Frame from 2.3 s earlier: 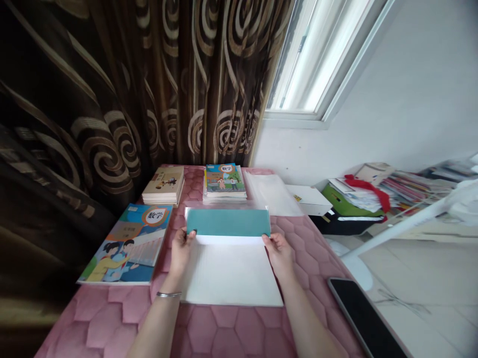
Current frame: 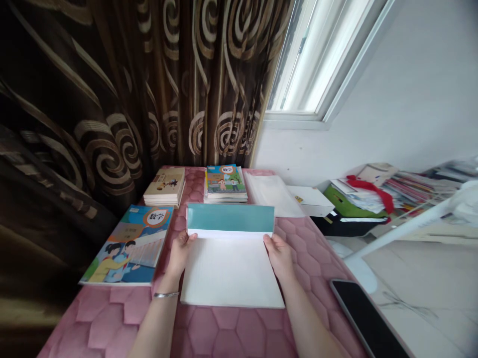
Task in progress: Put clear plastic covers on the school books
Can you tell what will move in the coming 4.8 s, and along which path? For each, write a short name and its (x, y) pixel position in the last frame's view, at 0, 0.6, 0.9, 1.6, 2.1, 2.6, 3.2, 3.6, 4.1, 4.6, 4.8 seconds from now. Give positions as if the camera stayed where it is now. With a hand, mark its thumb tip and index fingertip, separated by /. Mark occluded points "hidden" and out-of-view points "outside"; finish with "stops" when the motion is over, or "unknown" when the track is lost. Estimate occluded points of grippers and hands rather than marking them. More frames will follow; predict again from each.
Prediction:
right hand: (263, 235)/(261, 239) (263, 234)/(261, 239) (261, 236)/(260, 239) (261, 235)/(259, 241) (261, 234)/(258, 238) (264, 226)/(262, 230) (264, 226)/(263, 225) (230, 198)/(229, 195) (245, 201)/(246, 205) unknown

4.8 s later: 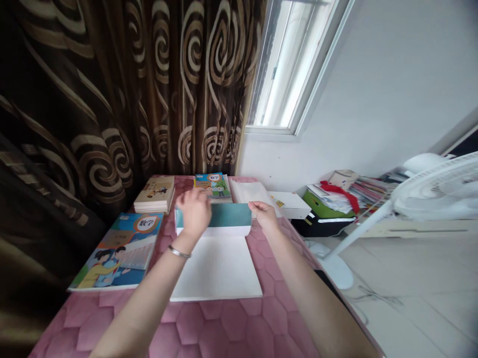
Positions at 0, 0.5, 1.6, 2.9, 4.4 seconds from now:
green paperback book: (215, 250) (223, 250) (214, 251) (214, 251) (215, 267)
clear plastic book cover: (218, 213) (209, 212) (213, 214) (214, 215) (215, 267)
left hand: (208, 201)/(210, 194) (240, 202)/(242, 206) (185, 206)/(183, 210) (180, 217)/(177, 221) (180, 307)/(194, 285)
right hand: (247, 202)/(246, 205) (249, 214)/(247, 217) (241, 203)/(244, 203) (237, 207)/(237, 211) (249, 299)/(247, 291)

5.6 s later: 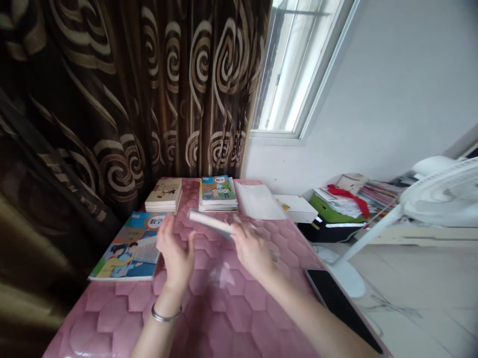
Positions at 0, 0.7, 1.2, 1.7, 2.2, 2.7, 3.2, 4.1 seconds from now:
green paperback book: (214, 224) (215, 235) stops
clear plastic book cover: (214, 224) (215, 235) stops
left hand: (191, 233)/(178, 218) (202, 231)/(198, 231) (200, 237)/(200, 228) (222, 254)/(220, 238) (196, 256)/(197, 241) (194, 250)/(196, 243) (192, 246)/(195, 244) (205, 271)/(210, 268)
right hand: (237, 236)/(230, 228) (228, 228)/(228, 230) (234, 230)/(233, 231) (224, 246)/(222, 235) (236, 258)/(231, 245) (240, 252)/(235, 243) (240, 251)/(235, 243) (216, 274)/(214, 267)

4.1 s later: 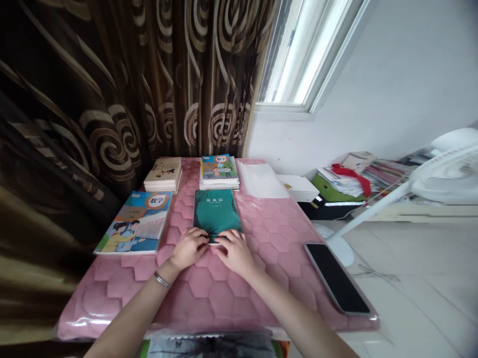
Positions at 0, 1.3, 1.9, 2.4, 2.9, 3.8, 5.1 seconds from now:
green paperback book: (217, 215) (217, 216) (217, 216) (217, 215) (214, 226) (216, 215) (218, 208)
clear plastic book cover: (217, 215) (217, 216) (217, 216) (217, 215) (214, 226) (216, 215) (218, 208)
left hand: (206, 246)/(210, 244) (196, 245)/(197, 248) (196, 238)/(192, 232) (206, 228)/(200, 228) (195, 208)/(194, 206) (188, 236)/(190, 222) (195, 226)/(195, 230)
right hand: (217, 248)/(215, 242) (252, 244)/(240, 242) (242, 237)/(243, 239) (235, 228)/(244, 229) (239, 215)/(237, 210) (245, 231)/(239, 225) (229, 224)/(228, 228)

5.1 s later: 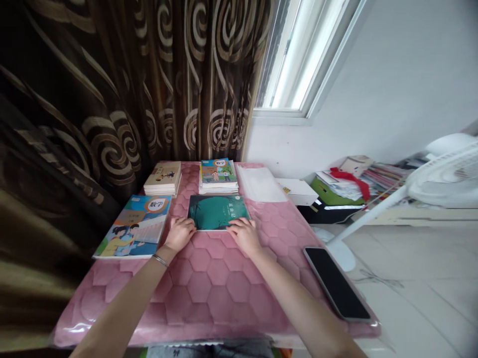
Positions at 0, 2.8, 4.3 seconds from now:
green paperback book: (218, 212) (222, 226) (218, 218)
clear plastic book cover: (218, 212) (222, 226) (218, 218)
left hand: (195, 230)/(195, 234) (199, 225)/(202, 221) (208, 247)/(208, 248)
right hand: (229, 228)/(227, 232) (214, 248)/(214, 254) (210, 248)/(210, 249)

